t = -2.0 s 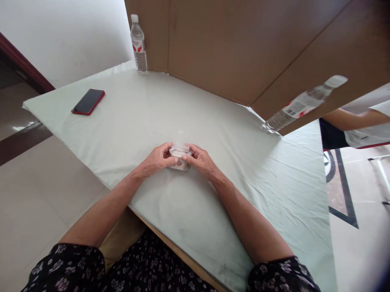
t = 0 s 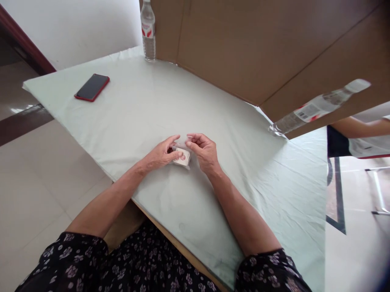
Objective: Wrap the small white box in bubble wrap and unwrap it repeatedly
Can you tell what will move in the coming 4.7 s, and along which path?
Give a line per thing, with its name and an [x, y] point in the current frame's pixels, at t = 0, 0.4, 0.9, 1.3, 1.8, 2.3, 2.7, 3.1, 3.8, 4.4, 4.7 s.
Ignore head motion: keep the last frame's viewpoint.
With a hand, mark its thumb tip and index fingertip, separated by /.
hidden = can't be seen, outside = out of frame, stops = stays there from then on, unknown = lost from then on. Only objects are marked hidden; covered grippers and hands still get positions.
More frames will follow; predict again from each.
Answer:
small white box with red logo: [182, 157] [180, 154] [180, 155] [186, 148] [185, 148] [185, 148] [185, 148] [185, 148] [185, 148] [184, 147] [187, 149]
left hand: [183, 154]/[181, 136] [180, 148]/[184, 146] [176, 145]/[183, 146] [172, 140]/[176, 132] [176, 157]/[179, 132] [165, 147]/[167, 126] [159, 144]/[154, 133] [126, 153]/[113, 141] [180, 155]/[184, 127] [179, 155]/[189, 129] [180, 157]/[190, 130]
right hand: [186, 140]/[186, 136] [185, 147]/[183, 148] [181, 159]/[187, 140] [184, 156]/[189, 135] [183, 155]/[186, 136] [194, 155]/[198, 130] [208, 142]/[211, 132] [214, 143]/[218, 132] [201, 148]/[200, 143] [190, 147]/[188, 147] [195, 140]/[192, 143]

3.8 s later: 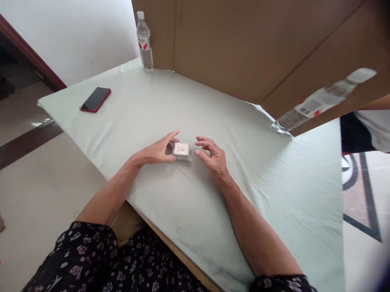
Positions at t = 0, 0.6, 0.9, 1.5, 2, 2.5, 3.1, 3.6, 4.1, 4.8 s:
small white box with red logo: [181, 151] [179, 150] [182, 152] [189, 157] [190, 157] [188, 157] [190, 160] [190, 157] [188, 152] [188, 152]
bubble wrap sheet: [181, 152] [179, 151] [182, 153] [190, 155] [191, 154] [189, 151] [193, 149] [192, 146] [190, 140] [187, 141]
left hand: [175, 158]/[179, 131] [175, 158]/[184, 132] [176, 160]/[185, 134] [185, 166]/[188, 136] [184, 163]/[187, 149] [186, 163]/[187, 142] [185, 154]/[189, 145] [184, 150]/[179, 143] [164, 142]/[164, 141] [174, 141]/[176, 134]
right hand: [195, 151]/[194, 146] [184, 150]/[183, 150] [189, 143]/[187, 146] [205, 129]/[205, 133] [202, 140]/[199, 133] [195, 137]/[199, 146] [194, 140]/[199, 142] [204, 139]/[206, 143] [212, 137]/[212, 135] [201, 149]/[198, 143]

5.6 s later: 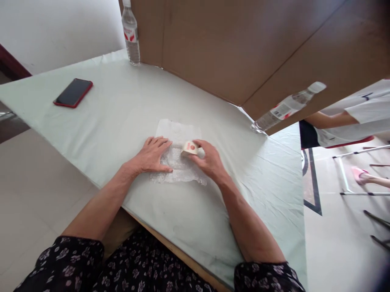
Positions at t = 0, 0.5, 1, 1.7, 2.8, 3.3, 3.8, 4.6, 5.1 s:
small white box with red logo: [190, 150] [222, 157] [224, 156] [224, 156] [180, 153] stops
bubble wrap sheet: [179, 152] [179, 152] [179, 152] [179, 152] [179, 152] [179, 152] [179, 152] [179, 152] [179, 141]
left hand: [171, 170]/[172, 144] [172, 170]/[172, 143] [172, 159]/[173, 142] [169, 170]/[174, 148] [169, 167]/[173, 143] [168, 167]/[174, 143] [169, 168]/[173, 144] [166, 153]/[171, 137] [177, 168]/[178, 152]
right hand: [189, 155]/[189, 143] [211, 157]/[215, 144] [177, 174]/[181, 152] [191, 174]/[189, 160] [181, 158]/[179, 145] [182, 158]/[177, 145] [182, 158]/[177, 145] [183, 183]/[178, 170] [189, 156]/[187, 159]

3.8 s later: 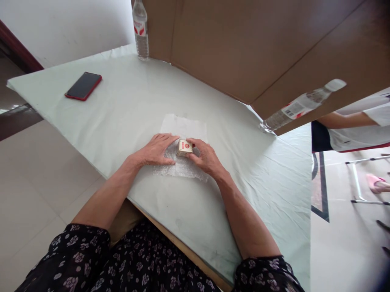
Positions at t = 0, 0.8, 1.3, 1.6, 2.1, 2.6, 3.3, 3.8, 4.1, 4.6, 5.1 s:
bubble wrap sheet: [183, 147] [183, 147] [186, 136] [188, 134] [189, 137] [189, 136] [183, 140] [186, 138] [188, 137] [192, 137] [196, 138]
left hand: [174, 163]/[180, 139] [172, 148]/[177, 133] [183, 163]/[184, 148] [187, 145]/[184, 147] [185, 145]/[183, 149] [185, 145]/[184, 144] [164, 146]/[157, 141] [176, 148]/[172, 147] [177, 147]/[176, 144] [181, 143]/[178, 140] [182, 144]/[187, 142]
right hand: [188, 154]/[184, 141] [188, 178]/[184, 166] [195, 152]/[193, 154] [192, 145]/[194, 148] [192, 146]/[194, 149] [189, 151]/[185, 151] [185, 152]/[181, 148] [186, 151]/[181, 148] [186, 151]/[181, 148] [188, 150]/[181, 146] [192, 153]/[186, 154]

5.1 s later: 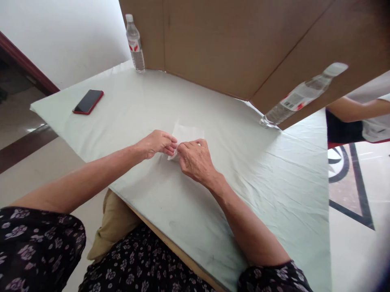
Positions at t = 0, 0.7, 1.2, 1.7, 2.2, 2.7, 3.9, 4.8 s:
bubble wrap sheet: [185, 140] [188, 146] [185, 143] [178, 142] [178, 146] [179, 142] [181, 146] [179, 161]
left hand: [172, 146]/[177, 144] [178, 154]/[180, 154] [181, 155]/[179, 153] [180, 155]/[181, 156] [179, 154]/[184, 138] [180, 153]/[185, 147] [179, 154]/[180, 150] [172, 162]/[178, 151]
right hand: [183, 155]/[178, 155] [193, 150]/[205, 139] [191, 148]/[199, 132] [182, 150]/[182, 137] [189, 159]/[177, 137] [191, 149]/[183, 134] [175, 133]/[179, 138] [179, 166]/[174, 155]

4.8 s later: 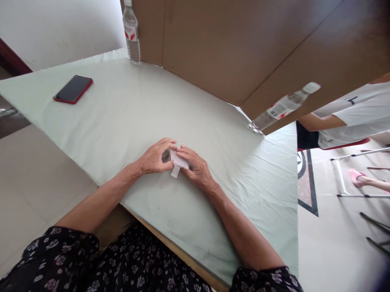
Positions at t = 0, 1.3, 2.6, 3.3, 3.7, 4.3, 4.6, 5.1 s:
bubble wrap sheet: [179, 160] [175, 152] [173, 156] [174, 153] [172, 157] stops
left hand: [171, 161]/[178, 150] [175, 156]/[178, 150] [174, 161]/[178, 150] [174, 157]/[178, 149] [172, 157]/[178, 150] [174, 154]/[179, 148] [175, 149]/[177, 148] [175, 148]/[177, 151]
right hand: [179, 165]/[174, 154] [175, 155]/[176, 144] [178, 147]/[175, 152] [175, 160]/[180, 142] [176, 158]/[180, 145] [176, 139]/[178, 135] [177, 146]/[176, 146] [180, 156]/[179, 150]

